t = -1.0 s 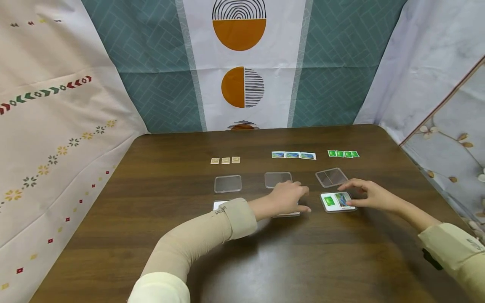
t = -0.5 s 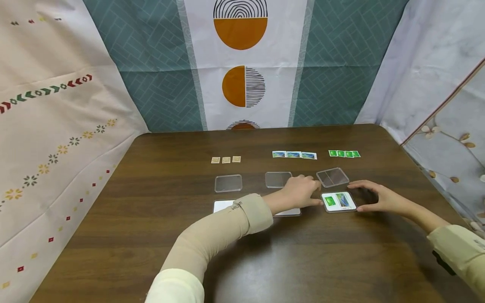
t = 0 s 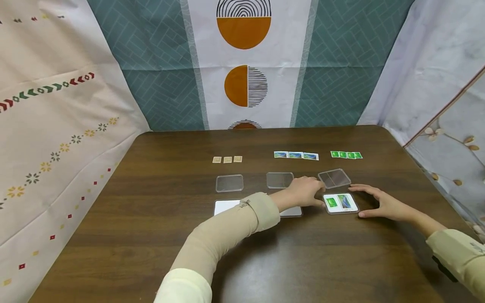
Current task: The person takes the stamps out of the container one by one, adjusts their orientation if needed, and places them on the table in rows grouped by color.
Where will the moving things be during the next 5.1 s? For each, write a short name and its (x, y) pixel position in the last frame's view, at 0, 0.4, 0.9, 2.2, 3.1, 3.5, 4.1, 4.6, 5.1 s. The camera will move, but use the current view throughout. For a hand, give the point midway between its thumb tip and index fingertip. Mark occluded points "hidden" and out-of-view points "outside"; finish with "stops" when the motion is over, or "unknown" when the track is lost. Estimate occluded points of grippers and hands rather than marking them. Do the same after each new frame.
green postage stamp: (332, 203) (332, 203) (333, 203) (333, 202) (333, 203) (333, 190) (334, 175) (336, 151) (329, 147)
left hand: (323, 200) (329, 200) (332, 203) (332, 202) (331, 200) (330, 188) (332, 171) (333, 147) (327, 144)

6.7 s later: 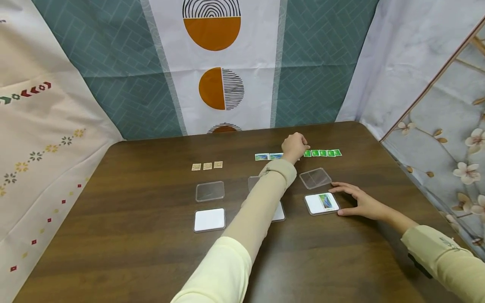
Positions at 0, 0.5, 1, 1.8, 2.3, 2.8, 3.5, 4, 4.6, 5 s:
left hand: (306, 146) (308, 153) (312, 161) (314, 186) (315, 198) (319, 205) (321, 202) (318, 201) (314, 194) (313, 189)

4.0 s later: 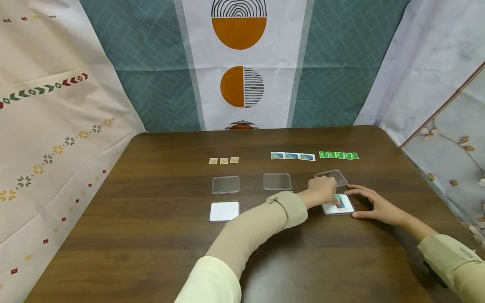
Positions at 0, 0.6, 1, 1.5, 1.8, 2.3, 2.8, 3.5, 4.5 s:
blue landscape postage stamp: (339, 201) (337, 199) (334, 196) (332, 196) (331, 196) (330, 196) (321, 186) (299, 167) (266, 150)
left hand: (334, 201) (330, 194) (330, 189) (330, 191) (328, 193) (325, 194) (316, 184) (294, 164) (260, 148)

